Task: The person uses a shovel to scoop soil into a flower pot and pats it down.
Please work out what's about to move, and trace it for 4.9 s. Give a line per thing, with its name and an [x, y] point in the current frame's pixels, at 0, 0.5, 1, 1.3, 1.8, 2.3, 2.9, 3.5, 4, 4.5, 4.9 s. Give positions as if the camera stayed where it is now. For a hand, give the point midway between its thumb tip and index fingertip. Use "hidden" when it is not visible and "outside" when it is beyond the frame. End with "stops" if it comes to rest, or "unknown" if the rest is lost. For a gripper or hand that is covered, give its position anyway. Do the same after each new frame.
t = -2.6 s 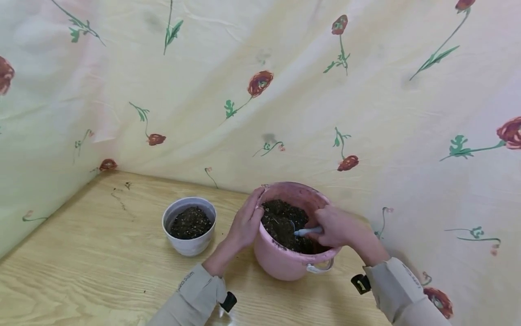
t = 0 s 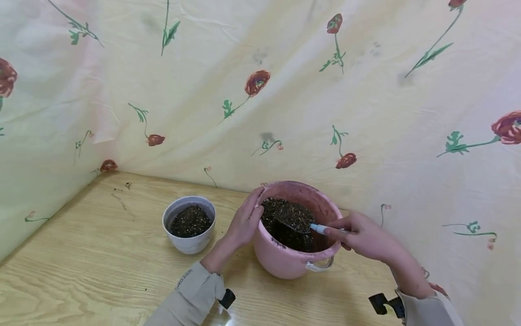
small light blue garden shovel: [312, 226] [312, 229] [307, 228] [297, 230] [277, 232] [251, 231] [221, 230] [207, 230] [201, 230] stops
left hand: [271, 195] [271, 196] [269, 192] [259, 189] [239, 185] [218, 184] [195, 186] [178, 189] [177, 199] stops
right hand: [336, 238] [330, 238] [325, 238] [315, 238] [296, 242] [269, 241] [242, 243] [224, 242] [216, 238] stops

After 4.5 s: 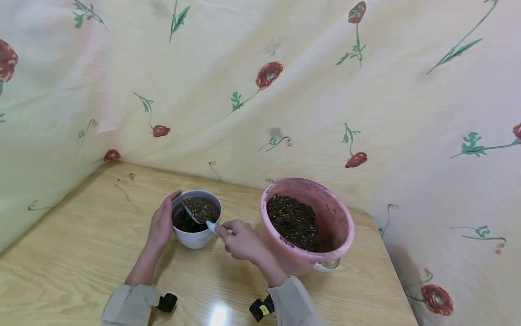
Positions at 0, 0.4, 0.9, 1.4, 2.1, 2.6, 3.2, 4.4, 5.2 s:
small light blue garden shovel: [208, 223] [210, 222] [210, 222] [206, 224] [207, 225] [209, 223] [234, 220] [321, 219] [323, 227]
left hand: [182, 195] [184, 195] [186, 198] [186, 197] [186, 197] [185, 195] [192, 190] [273, 192] [283, 189]
right hand: [223, 234] [226, 234] [227, 234] [223, 236] [224, 238] [223, 238] [253, 242] [345, 226] [346, 232]

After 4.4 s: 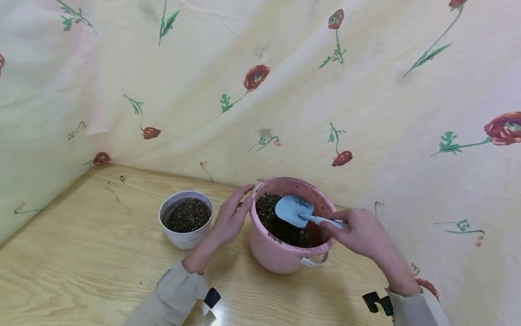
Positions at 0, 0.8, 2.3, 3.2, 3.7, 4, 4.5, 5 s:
small light blue garden shovel: [308, 216] [310, 224] [285, 222] [297, 221] [301, 219] stops
right hand: [331, 222] [332, 227] [300, 224] [315, 226] [320, 226] [321, 224] stops

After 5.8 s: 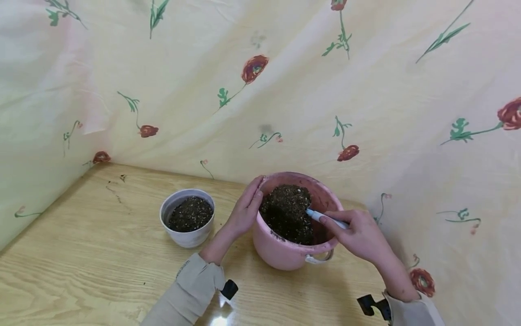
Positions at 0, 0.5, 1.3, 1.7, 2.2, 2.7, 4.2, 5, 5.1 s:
small light blue garden shovel: [309, 212] [305, 217] [282, 217] [260, 222] [238, 223] [216, 223] [203, 217] [195, 215] [194, 214]
left hand: [270, 183] [268, 183] [241, 185] [220, 184] [183, 179] [165, 184] [176, 193] stops
right hand: [329, 219] [325, 224] [303, 227] [283, 234] [257, 232] [234, 235] [222, 228] [213, 220] [211, 219]

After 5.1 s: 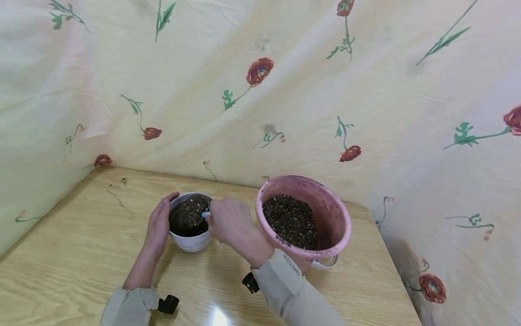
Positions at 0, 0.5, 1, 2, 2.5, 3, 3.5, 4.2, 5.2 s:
small light blue garden shovel: [204, 215] [202, 214] [203, 209] [207, 210] [213, 207] [212, 204] [218, 199] [268, 193] [322, 214]
left hand: [180, 195] [178, 195] [179, 195] [178, 195] [178, 195] [178, 196] [173, 193] [198, 195] [267, 195]
right hand: [220, 220] [218, 216] [220, 213] [228, 217] [237, 216] [235, 208] [243, 208] [293, 202] [348, 220]

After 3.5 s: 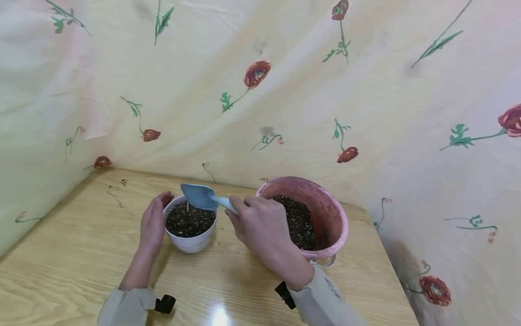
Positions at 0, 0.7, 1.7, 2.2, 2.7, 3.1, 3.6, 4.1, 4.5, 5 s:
small light blue garden shovel: [215, 199] [264, 193] [319, 215] [319, 211] [307, 208] [298, 211] [291, 222] [291, 225] [296, 219] [306, 223]
left hand: [172, 194] [195, 196] [264, 196] [279, 206] stops
right hand: [240, 208] [290, 203] [344, 220] [340, 216] [333, 214] [321, 217] [311, 223] [312, 228] [319, 224] [331, 229]

